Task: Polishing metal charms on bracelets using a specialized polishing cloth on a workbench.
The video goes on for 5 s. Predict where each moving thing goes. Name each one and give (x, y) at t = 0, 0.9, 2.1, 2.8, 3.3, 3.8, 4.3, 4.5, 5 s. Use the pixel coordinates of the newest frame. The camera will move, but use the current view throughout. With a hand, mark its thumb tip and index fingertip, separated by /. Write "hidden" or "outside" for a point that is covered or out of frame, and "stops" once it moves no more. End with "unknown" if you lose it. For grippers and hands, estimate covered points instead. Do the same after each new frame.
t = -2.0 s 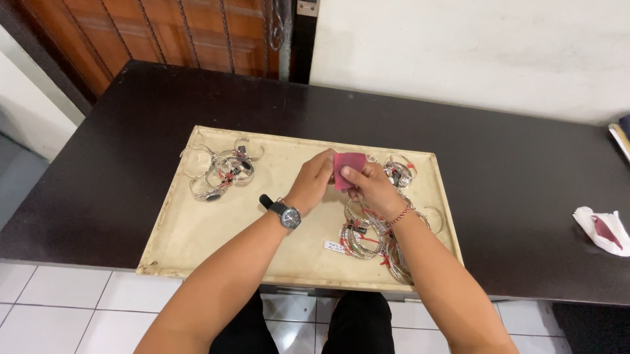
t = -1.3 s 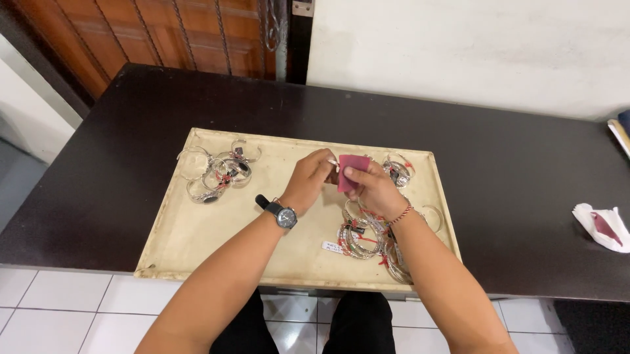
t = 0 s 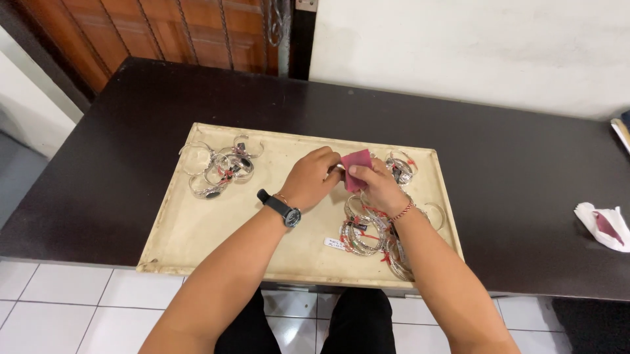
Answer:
left hand: (338, 169)/(338, 171) (341, 167)/(342, 179) (339, 170)/(348, 177) (329, 157)/(339, 169) (330, 163)/(341, 169) (331, 158)/(337, 175) (335, 155)/(344, 168) stops
right hand: (349, 167)/(352, 176) (348, 167)/(354, 179) (348, 167)/(350, 178) (349, 167)/(348, 165) (344, 170)/(341, 167) (346, 162)/(348, 167) (347, 163)/(350, 167) (346, 166)/(347, 167) (344, 167)/(343, 169)

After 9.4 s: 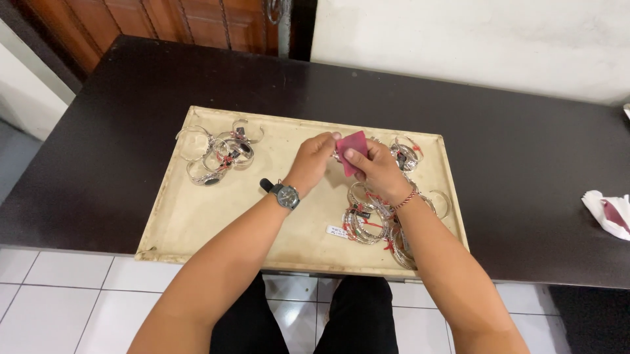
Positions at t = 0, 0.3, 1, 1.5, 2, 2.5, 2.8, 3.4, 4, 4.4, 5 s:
left hand: (336, 136)/(340, 152) (337, 139)/(339, 154) (331, 133)/(337, 138) (345, 140)/(336, 157) (343, 139)/(336, 158) (338, 136)/(332, 153) (329, 127)/(333, 136) (329, 128)/(336, 143) (339, 136)/(343, 148) (339, 137)/(345, 149) (326, 127)/(332, 140)
right hand: (347, 152)/(346, 154) (347, 153)/(346, 156) (344, 155)/(343, 154) (350, 148)/(349, 150) (345, 151)/(353, 139) (346, 146)/(352, 142) (347, 148)/(346, 156) (348, 147)/(348, 159) (346, 151)/(347, 160) (347, 151)/(349, 163) (348, 153)/(346, 154)

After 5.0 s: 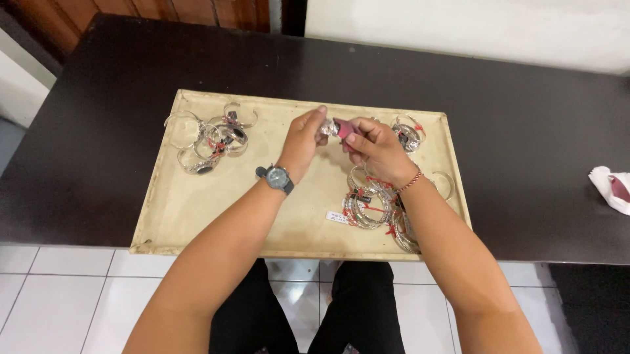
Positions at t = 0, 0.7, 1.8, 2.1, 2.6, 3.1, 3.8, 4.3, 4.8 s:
wide silver cuff bracelet: (330, 129) (338, 137) (336, 131) (344, 135) (334, 136) (336, 140) (340, 131) (327, 128) (321, 128)
left hand: (323, 108)/(329, 122) (333, 115)/(339, 132) (331, 112)/(336, 132) (335, 119)/(338, 137) (326, 113)/(332, 131) (337, 118)/(340, 140) (339, 119)/(329, 135) (323, 107)/(329, 112) (315, 100)/(318, 119)

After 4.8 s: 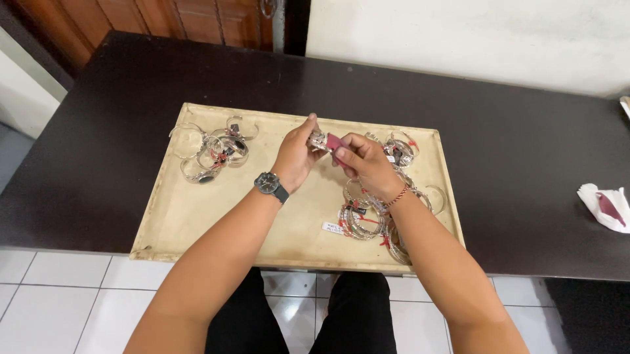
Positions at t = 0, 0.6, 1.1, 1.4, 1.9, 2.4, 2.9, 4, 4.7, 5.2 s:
wide silver cuff bracelet: (319, 142) (321, 143) (325, 146) (326, 148) (332, 149) (334, 149) (325, 154) (327, 155) (324, 153) (329, 160)
left hand: (314, 116)/(317, 134) (315, 119)/(320, 137) (325, 125)/(327, 141) (329, 126)/(336, 144) (328, 125)/(335, 147) (329, 123)/(335, 147) (319, 132)/(324, 152) (326, 131)/(327, 155) (323, 128)/(324, 151) (332, 136)/(332, 156)
right hand: (336, 150)/(338, 152) (334, 152)/(337, 159) (336, 152)/(341, 160) (337, 152)/(339, 160) (340, 150)/(343, 158) (342, 147)/(344, 155) (336, 160)/(336, 161) (336, 162)/(339, 163) (337, 161)/(341, 162) (339, 159)/(343, 169)

